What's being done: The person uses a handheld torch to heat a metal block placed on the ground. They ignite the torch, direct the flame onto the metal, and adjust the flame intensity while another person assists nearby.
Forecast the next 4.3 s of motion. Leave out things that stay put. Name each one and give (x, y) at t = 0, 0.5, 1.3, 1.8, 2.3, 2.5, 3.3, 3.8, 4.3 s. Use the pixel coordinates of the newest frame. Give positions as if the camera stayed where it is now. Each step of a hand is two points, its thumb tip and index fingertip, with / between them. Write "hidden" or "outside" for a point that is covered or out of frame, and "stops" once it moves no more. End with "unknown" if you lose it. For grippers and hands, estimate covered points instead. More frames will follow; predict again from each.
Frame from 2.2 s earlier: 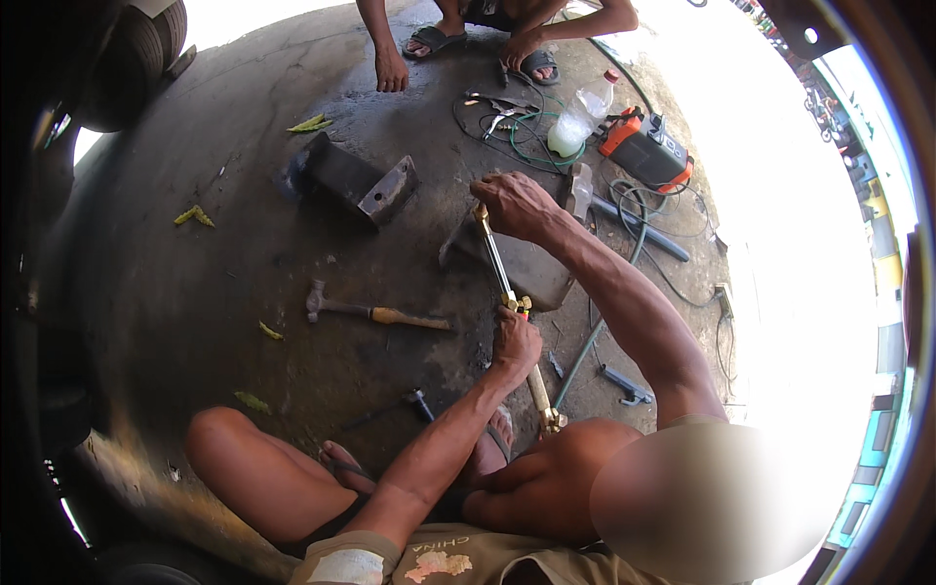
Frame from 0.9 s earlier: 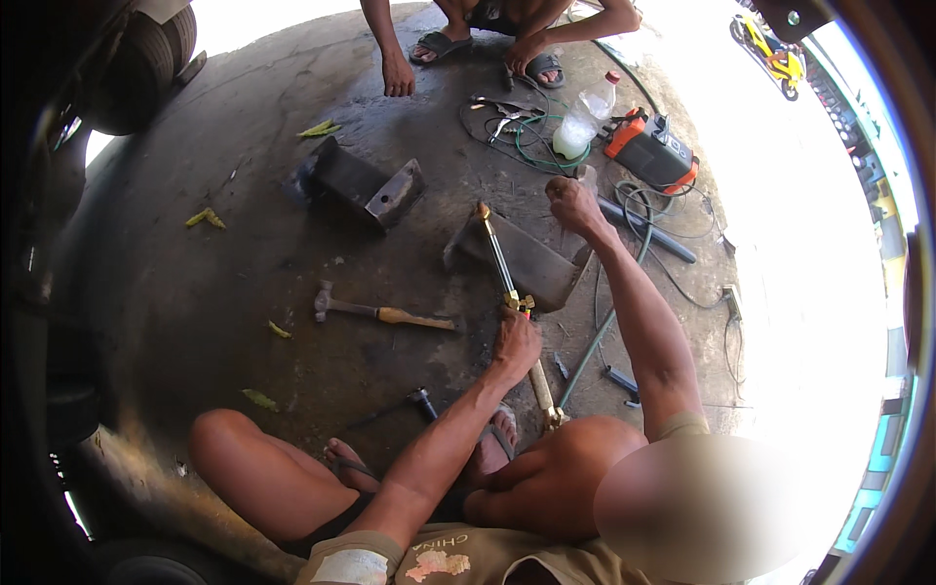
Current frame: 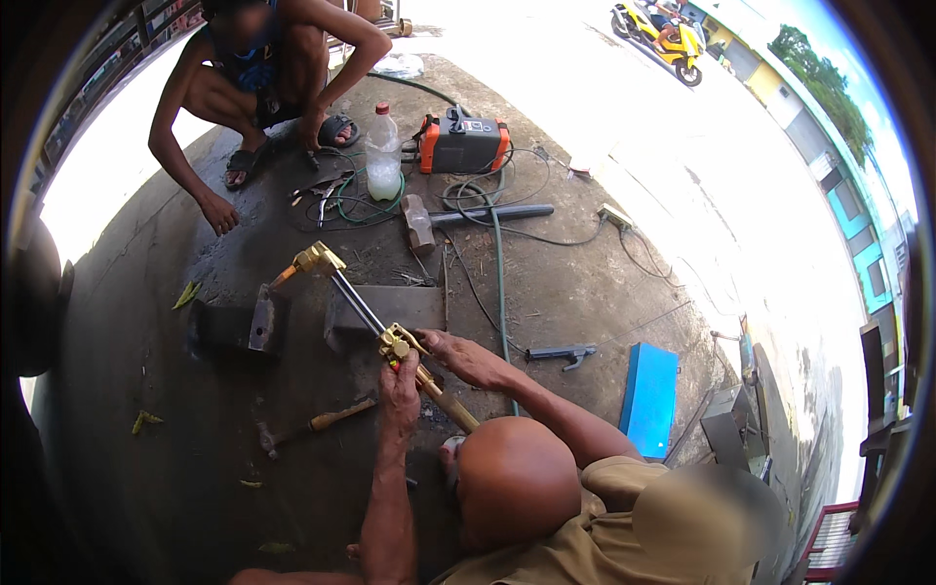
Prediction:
brass cutting torch: (399, 347) (327, 353) (384, 248) (384, 246) (363, 329) (354, 342) stops
red lighter: (393, 364) (401, 378) (414, 401) (419, 412) (238, 329) (228, 304) (249, 311) (233, 308) (226, 306)
left hand: (409, 354)/(415, 352) (329, 365)/(335, 334) (425, 391)/(416, 378) (435, 402)/(423, 386) (246, 339)/(244, 343) (237, 314)/(235, 315) (273, 302)/(267, 325) (248, 294)/(255, 314) (233, 283)/(235, 318)
right hand: (428, 339)/(421, 341) (398, 338)/(379, 416) (431, 258)/(386, 309) (436, 265)/(397, 317) (416, 335)/(387, 391) (406, 346)/(384, 402) stops

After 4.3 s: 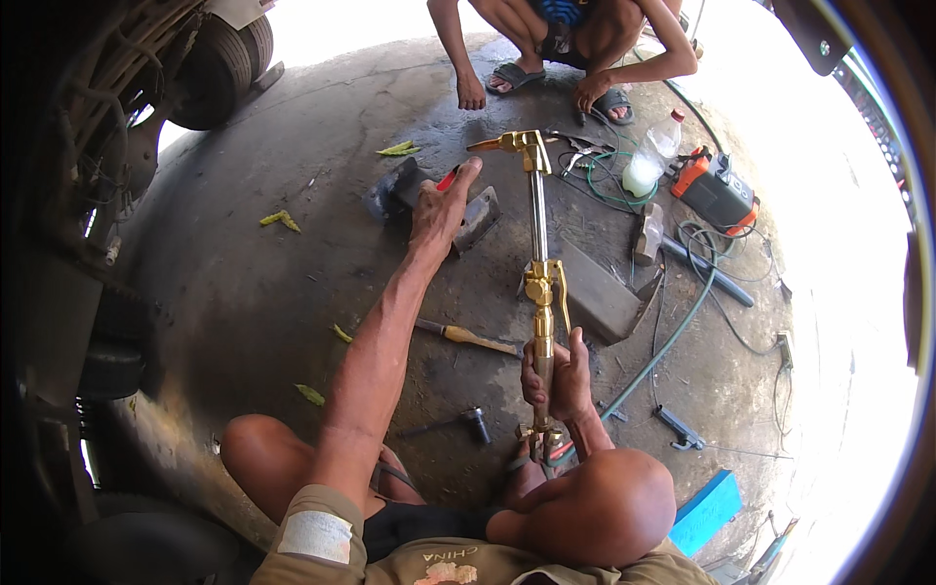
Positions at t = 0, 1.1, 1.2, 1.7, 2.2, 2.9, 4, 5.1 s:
brass cutting torch: (541, 291) (536, 288) (536, 288) (582, 254) (596, 249) (556, 279) (542, 282) (537, 278)
red lighter: (448, 180) (464, 227) (462, 221) (510, 367) (527, 405) (526, 239) (438, 182) (475, 298)
left hand: (474, 166)/(444, 195) (488, 239)/(474, 244) (479, 231)/(468, 240) (542, 375)/(526, 384) (546, 398)/(544, 392) (539, 241)/(510, 246) (444, 197)/(439, 197) (498, 285)/(495, 305)
right hand: (582, 325)/(530, 358) (578, 322)/(524, 355) (577, 322)/(523, 355) (617, 288)/(561, 312) (626, 288)/(570, 310) (593, 309)/(538, 341) (584, 317)/(529, 353) (581, 313)/(525, 346)

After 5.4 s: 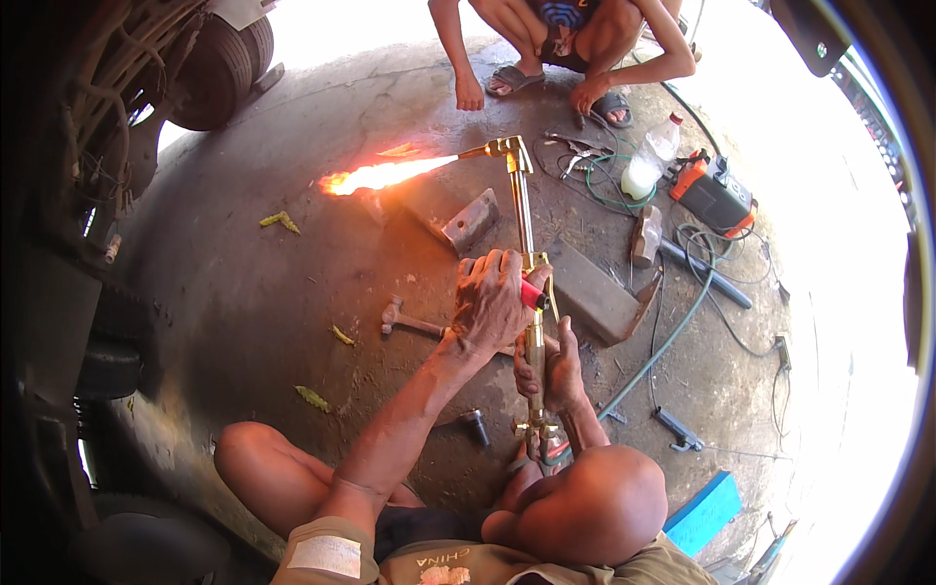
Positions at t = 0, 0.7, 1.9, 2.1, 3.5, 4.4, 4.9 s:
brass cutting torch: (531, 290) (523, 303) (577, 303) (599, 293) (617, 297) (533, 302) (527, 304)
red lighter: (531, 295) (529, 289) (599, 319) (622, 318) (583, 431) (533, 294) (521, 288)
left hand: (545, 270)/(513, 271) (525, 274)/(507, 297) (596, 302)/(566, 307) (617, 302)/(587, 304) (582, 442)/(561, 446) (529, 298)/(518, 290) (522, 292)/(511, 292)
right hand: (573, 314)/(522, 349) (561, 326)/(517, 358) (606, 341)/(555, 363) (622, 340)/(571, 351) (634, 331)/(597, 357) (560, 326)/(522, 355) (550, 324)/(514, 352)

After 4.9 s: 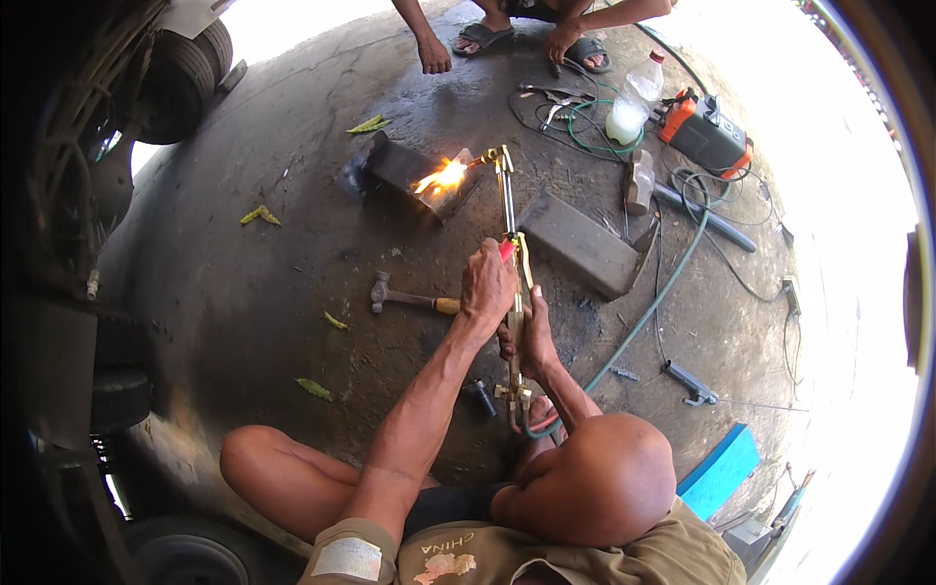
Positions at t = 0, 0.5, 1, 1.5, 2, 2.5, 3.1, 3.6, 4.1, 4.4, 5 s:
brass cutting torch: (513, 266) (507, 266) (506, 266) (503, 266) (505, 266) (506, 272) (577, 234) (565, 189) (529, 187) (525, 181) (530, 170)
red lighter: (506, 250) (497, 250) (494, 250) (490, 250) (492, 249) (492, 256) (474, 516) (516, 385) (533, 429) (539, 429) (551, 363)
left hand: (507, 254)/(496, 255) (498, 254)/(487, 255) (497, 255)/(485, 257) (496, 253)/(482, 260) (501, 246)/(484, 260) (502, 256)/(472, 271) (450, 492)/(415, 462) (496, 367)/(528, 330) (538, 398)/(544, 381) (532, 399)/(539, 378) (562, 387)/(557, 374)

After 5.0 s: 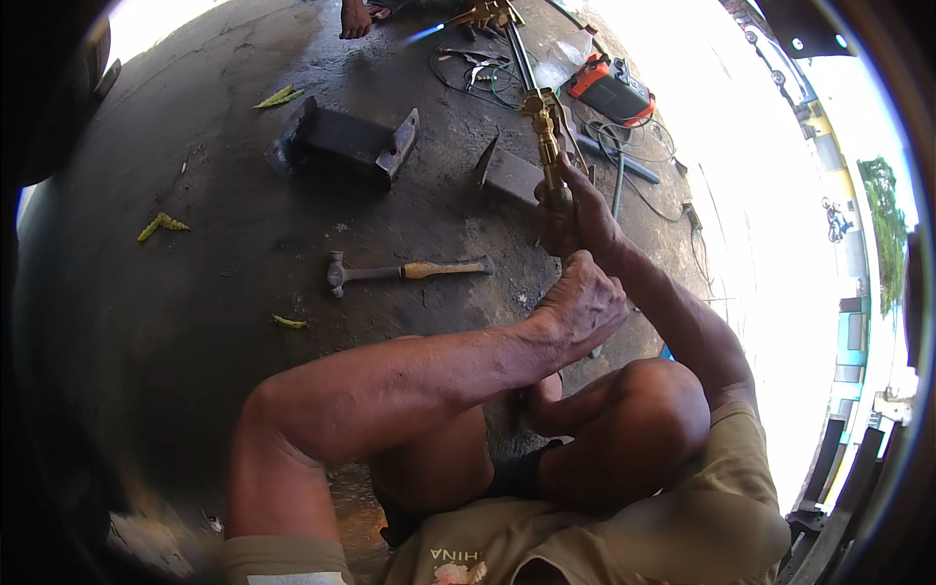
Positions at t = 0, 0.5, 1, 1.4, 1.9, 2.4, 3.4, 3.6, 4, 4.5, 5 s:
brass cutting torch: (543, 126) (516, 127) (467, 207) (470, 216) (459, 220) (456, 217) (474, 213) (489, 212) (518, 198) (535, 200) (493, 207)
red lighter: (592, 287) (604, 215) (466, 182) (466, 192) (451, 195) (447, 193) (473, 181) (540, 212) (627, 302) (606, 307) (614, 316)
left hand: (591, 309)/(581, 300) (576, 228)/(571, 205) (473, 190)/(447, 202) (470, 202)/(450, 206) (455, 204)/(436, 208) (455, 199)/(434, 206) (484, 186)/(456, 196) (543, 220)/(515, 218) (602, 311)/(597, 289) (581, 318)/(575, 301) (586, 324)/(584, 300)
right hand: (564, 154)/(545, 196) (540, 154)/(534, 195) (460, 240)/(457, 273) (468, 246)/(466, 277) (459, 243)/(458, 276) (455, 242)/(449, 272) (468, 243)/(466, 273) (480, 249)/(479, 265) (516, 239)/(505, 253) (536, 244)/(522, 252) (477, 243)/(484, 266)

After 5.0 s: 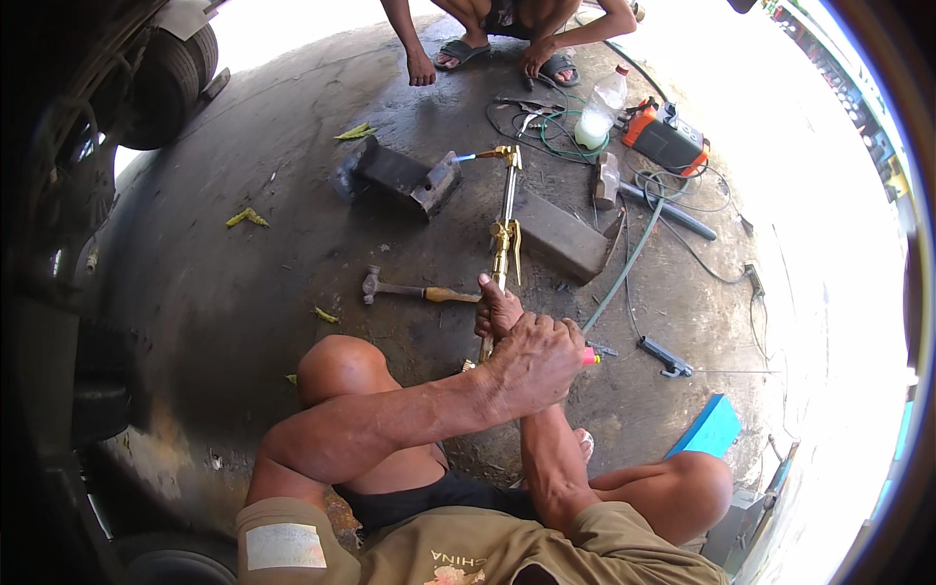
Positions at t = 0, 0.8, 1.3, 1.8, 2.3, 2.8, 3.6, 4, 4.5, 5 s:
brass cutting torch: (503, 243) (472, 245) stops
red lighter: (589, 357) (574, 355) (570, 355) (570, 359) (571, 365) (571, 363) (574, 363) (557, 345) (443, 335) (429, 343)
left hand: (557, 360)/(557, 335) (542, 358)/(541, 330) (543, 360)/(545, 331) (544, 363)/(540, 342) (544, 368)/(537, 354) (543, 368)/(536, 357) (542, 368)/(531, 356) (531, 352)/(526, 332) (432, 344)/(421, 343) (446, 356)/(450, 359)
right hand: (483, 274)/(491, 297) (452, 281)/(461, 296) (452, 282)/(459, 298) (451, 281)/(461, 302) (456, 279)/(463, 300) (455, 278)/(462, 292) (456, 282)/(464, 298) (478, 296)/(459, 286) (457, 277)/(460, 294) (457, 275)/(457, 292)

